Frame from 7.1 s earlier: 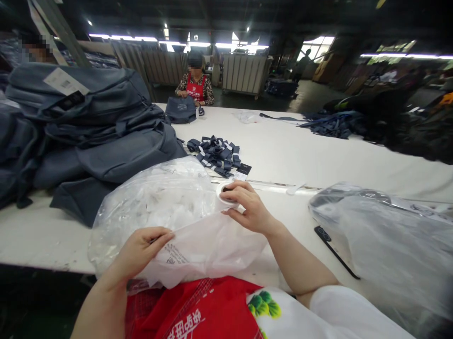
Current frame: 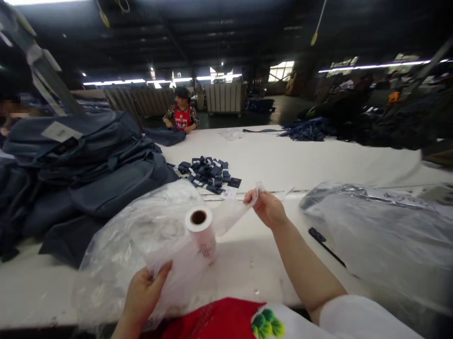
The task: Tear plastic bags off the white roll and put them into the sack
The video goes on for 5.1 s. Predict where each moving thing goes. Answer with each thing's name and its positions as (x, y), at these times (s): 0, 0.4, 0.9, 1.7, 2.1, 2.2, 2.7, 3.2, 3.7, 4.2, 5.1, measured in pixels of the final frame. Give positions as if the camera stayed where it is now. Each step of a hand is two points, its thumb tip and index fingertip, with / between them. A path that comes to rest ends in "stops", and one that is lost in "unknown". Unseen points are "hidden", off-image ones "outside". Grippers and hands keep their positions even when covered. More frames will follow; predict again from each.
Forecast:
white roll of plastic bags: (202, 233) (205, 244) (199, 243) (197, 237) (209, 226) (206, 230) (207, 235) (198, 216) (197, 215) (197, 215) (189, 234)
translucent plastic bag: (173, 268) (157, 285) (155, 292) (151, 306) (97, 289) (156, 254) hidden hidden hidden hidden hidden
translucent plastic bag: (234, 211) (249, 214) (262, 246) (262, 246) (262, 246) (262, 246) (262, 246) (231, 254) (175, 306) (134, 291) (137, 292)
left hand: (173, 263)/(170, 279) (140, 275)/(141, 280) unknown
right hand: (258, 191)/(254, 201) (275, 176)/(274, 182) (219, 234)/(213, 212) (193, 238)/(188, 218) (205, 213)/(204, 200) (197, 224)/(196, 205) (232, 252)/(224, 214) (252, 288)/(252, 275) (173, 255)/(158, 242) (169, 271)/(140, 256) (174, 233)/(181, 234)

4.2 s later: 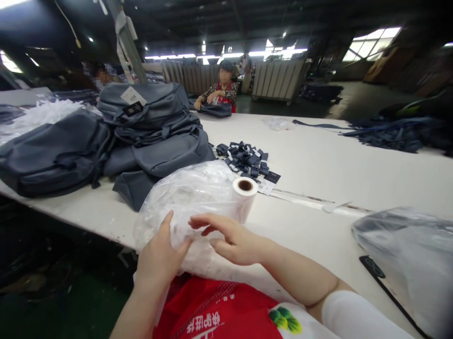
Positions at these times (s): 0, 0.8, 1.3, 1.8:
white roll of plastic bags: (243, 198) (233, 214) (239, 204) (235, 212)
translucent plastic bag: (180, 245) (182, 246) (182, 239) (159, 253)
left hand: (187, 236)/(172, 217) (157, 233)/(165, 228) (144, 236)/(151, 238) (199, 227)/(192, 210)
right hand: (214, 241)/(193, 219) (219, 208)/(225, 212) (236, 190)/(238, 196) (224, 213)/(228, 215)

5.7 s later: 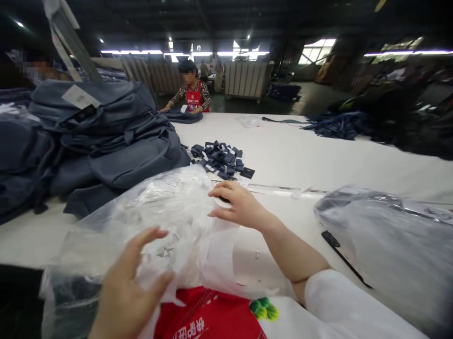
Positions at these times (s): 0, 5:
white roll of plastic bags: (222, 215) (215, 203)
right hand: (210, 214)/(208, 197) (218, 225)/(212, 205)

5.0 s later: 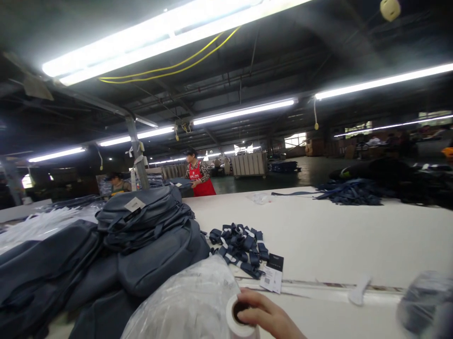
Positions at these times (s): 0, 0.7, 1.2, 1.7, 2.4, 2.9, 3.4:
white roll of plastic bags: (242, 318) outside outside outside outside outside (244, 319)
translucent plastic bag: hidden (271, 324) (298, 319) outside outside outside hidden
right hand: outside/(238, 322) (290, 281)/(287, 287) (328, 267)/(327, 269) (344, 289)/(347, 255) outside/(229, 337) outside/(232, 337) (227, 334)/(228, 297)

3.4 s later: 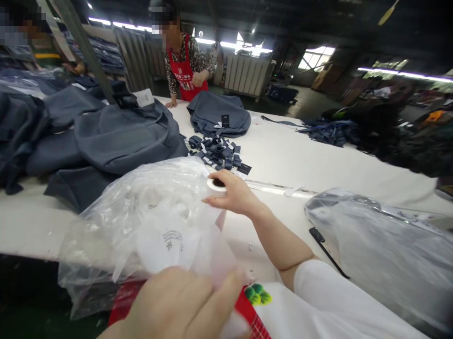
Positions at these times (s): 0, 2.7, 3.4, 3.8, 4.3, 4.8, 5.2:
white roll of plastic bags: (217, 195) (234, 205) (239, 209) (240, 205) (240, 205) (241, 208) (239, 213)
right hand: (204, 201)/(208, 181) (228, 205)/(226, 200) (248, 195)/(221, 193) (243, 234)/(251, 219) (268, 203)/(266, 207) (244, 216)/(246, 224) (283, 195)/(282, 204)

